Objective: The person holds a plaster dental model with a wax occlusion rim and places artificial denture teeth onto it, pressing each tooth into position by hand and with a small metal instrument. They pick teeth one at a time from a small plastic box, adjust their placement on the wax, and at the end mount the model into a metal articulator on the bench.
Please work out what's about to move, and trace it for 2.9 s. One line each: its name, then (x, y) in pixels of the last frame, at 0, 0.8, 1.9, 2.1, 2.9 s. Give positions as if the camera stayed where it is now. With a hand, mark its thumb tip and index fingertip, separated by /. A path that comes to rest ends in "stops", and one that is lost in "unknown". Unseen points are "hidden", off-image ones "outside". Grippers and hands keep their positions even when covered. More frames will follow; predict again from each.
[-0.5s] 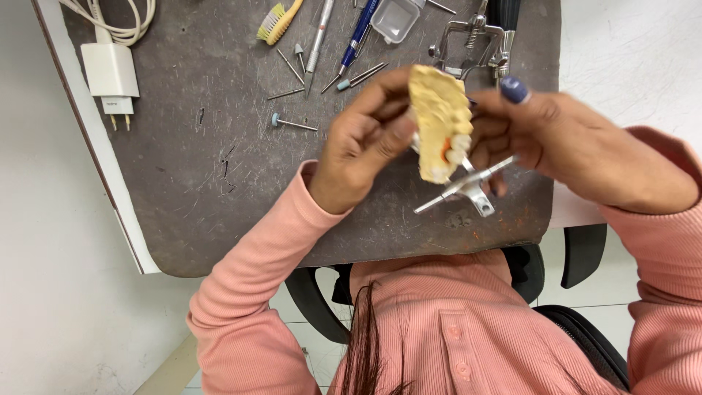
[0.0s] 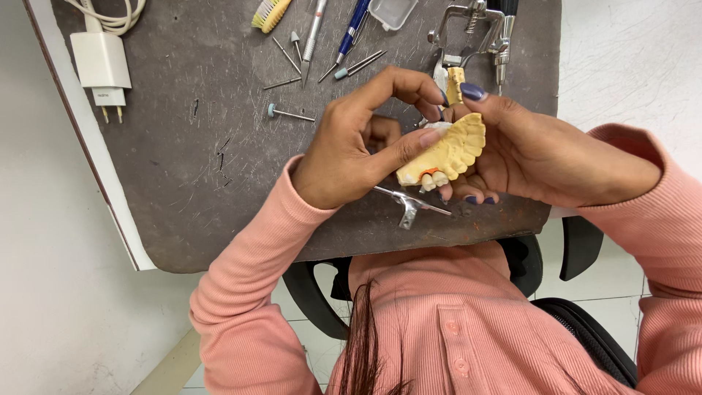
yellow plaster dental model with metal hinge arm: (445, 157) (466, 160) (476, 171) (479, 175) (471, 196)
small white artificial teeth piece: (433, 181) (431, 158) hidden hidden (390, 11)
left hand: (427, 137)/(431, 98) (414, 179)/(388, 96) (420, 185)/(448, 170) (425, 189)/(450, 172) (386, 20)/outside
right hand: (474, 98)/(424, 148) (506, 154)/(447, 122) (477, 126)/(431, 158) (479, 136)/(439, 160) (470, 166)/(411, 183)

